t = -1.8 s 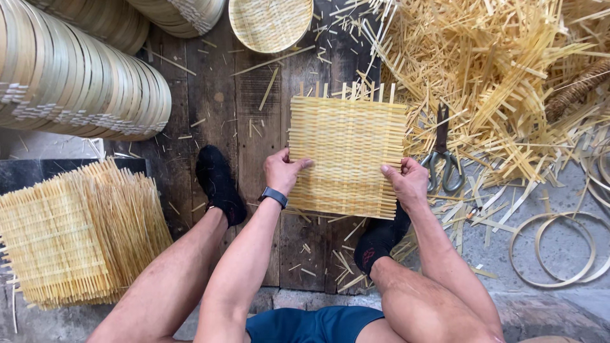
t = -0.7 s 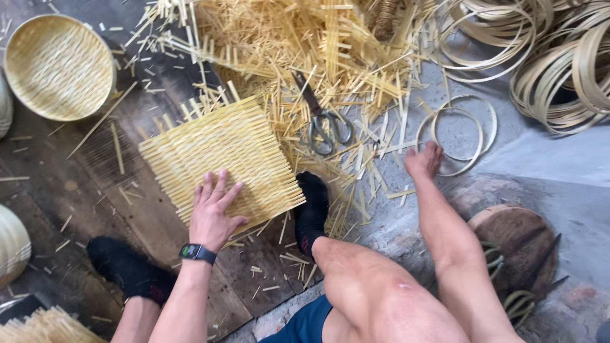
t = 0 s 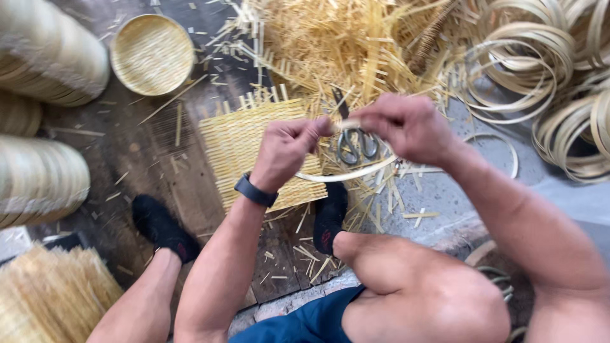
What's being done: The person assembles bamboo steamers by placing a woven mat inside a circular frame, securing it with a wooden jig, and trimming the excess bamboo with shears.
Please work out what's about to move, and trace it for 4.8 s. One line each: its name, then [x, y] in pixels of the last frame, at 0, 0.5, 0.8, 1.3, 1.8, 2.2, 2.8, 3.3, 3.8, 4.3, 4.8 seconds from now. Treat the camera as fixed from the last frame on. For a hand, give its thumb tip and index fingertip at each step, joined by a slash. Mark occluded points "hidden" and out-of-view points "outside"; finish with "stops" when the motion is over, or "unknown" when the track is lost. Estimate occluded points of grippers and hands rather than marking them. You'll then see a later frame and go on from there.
square woven bamboo mat: [262, 152] [262, 152] [262, 152] [262, 152] [262, 152] [262, 152] [262, 152] [267, 152] [278, 151] [273, 154] [270, 159]
thin bamboo hoop: [345, 151] [235, 238] [217, 215] [230, 176] [249, 163] [250, 167] [245, 172] [244, 158] [271, 143] [260, 142] [254, 135]
left hand: [316, 127]/[317, 118] [237, 146]/[236, 168] [208, 157]/[226, 167] [213, 163]/[217, 164] [229, 178]/[224, 173] [229, 178]/[222, 175] [232, 179]/[227, 177] [243, 157]/[234, 145] [269, 126]/[269, 122] [263, 130]/[264, 129] [261, 122]/[256, 132]
right hand: [373, 121]/[365, 121] [326, 124]/[331, 144] [321, 116]/[320, 138] [305, 149]/[308, 141] [302, 154]/[303, 146] [302, 153]/[305, 147] [303, 155]/[306, 149] [278, 188]/[278, 153] [274, 194]/[262, 173] [273, 163]/[267, 149] [274, 122]/[276, 128]

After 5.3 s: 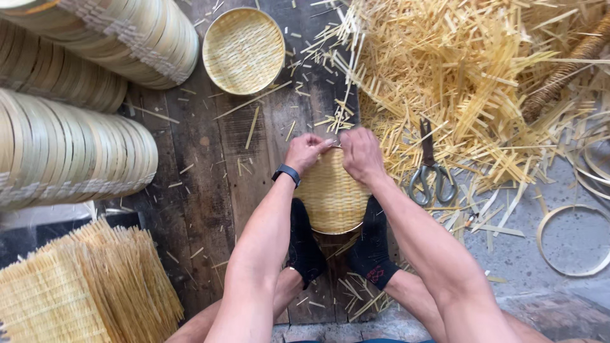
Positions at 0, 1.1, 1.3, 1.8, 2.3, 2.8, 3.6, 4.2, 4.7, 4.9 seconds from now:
square woven bamboo mat: [332, 189] [316, 204] [326, 208] [336, 232] [327, 188] [318, 215] [325, 223] [330, 216] [333, 222] [330, 223]
thin bamboo hoop: [332, 190] [316, 202] [326, 205] [333, 232] [330, 187] [315, 213] [322, 219] [327, 215] [331, 219] [330, 220]
large metal shears: [430, 166] [430, 166] [430, 166] [425, 186] [419, 207] [414, 227] [392, 225] [389, 209] [384, 207] [383, 202]
round wooden jig: hidden hidden hidden [335, 230] [331, 185] [318, 212] [324, 218] [330, 214] [334, 218] [333, 219]
left hand: [329, 140]/[321, 142] [318, 181]/[303, 157] [327, 195]/[319, 175] [352, 247]/[325, 215] [371, 211]/[358, 187] [349, 228]/[308, 192] [346, 232]/[322, 193] [347, 230]/[321, 191] [345, 237]/[333, 193] [342, 238]/[334, 192]
right hand: [340, 138]/[341, 142] [449, 198]/[461, 187] [484, 215]/[490, 208] unknown

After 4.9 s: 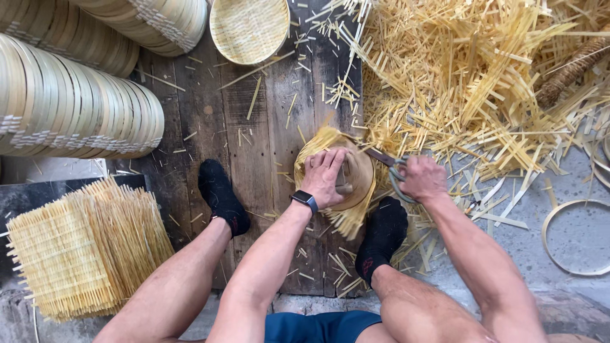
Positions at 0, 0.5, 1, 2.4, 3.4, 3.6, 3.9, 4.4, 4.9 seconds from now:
large metal shears: [393, 164] [390, 164] [397, 164] [391, 161] [388, 157] stops
left hand: [346, 194]/[342, 145] [337, 206]/[354, 158] [342, 195]/[348, 156] [352, 193]/[351, 154] [360, 179]/[319, 146] [354, 177]/[323, 141] [356, 194]/[347, 149] [350, 193]/[357, 153] [328, 190]/[360, 164]
right hand: [401, 169]/[415, 169] [390, 174]/[412, 163] [408, 170]/[417, 168] [408, 168]/[414, 157] [400, 164]/[413, 158] [391, 164]/[411, 158] [390, 169]/[408, 155] [397, 167]/[409, 155] [401, 162]/[413, 156]

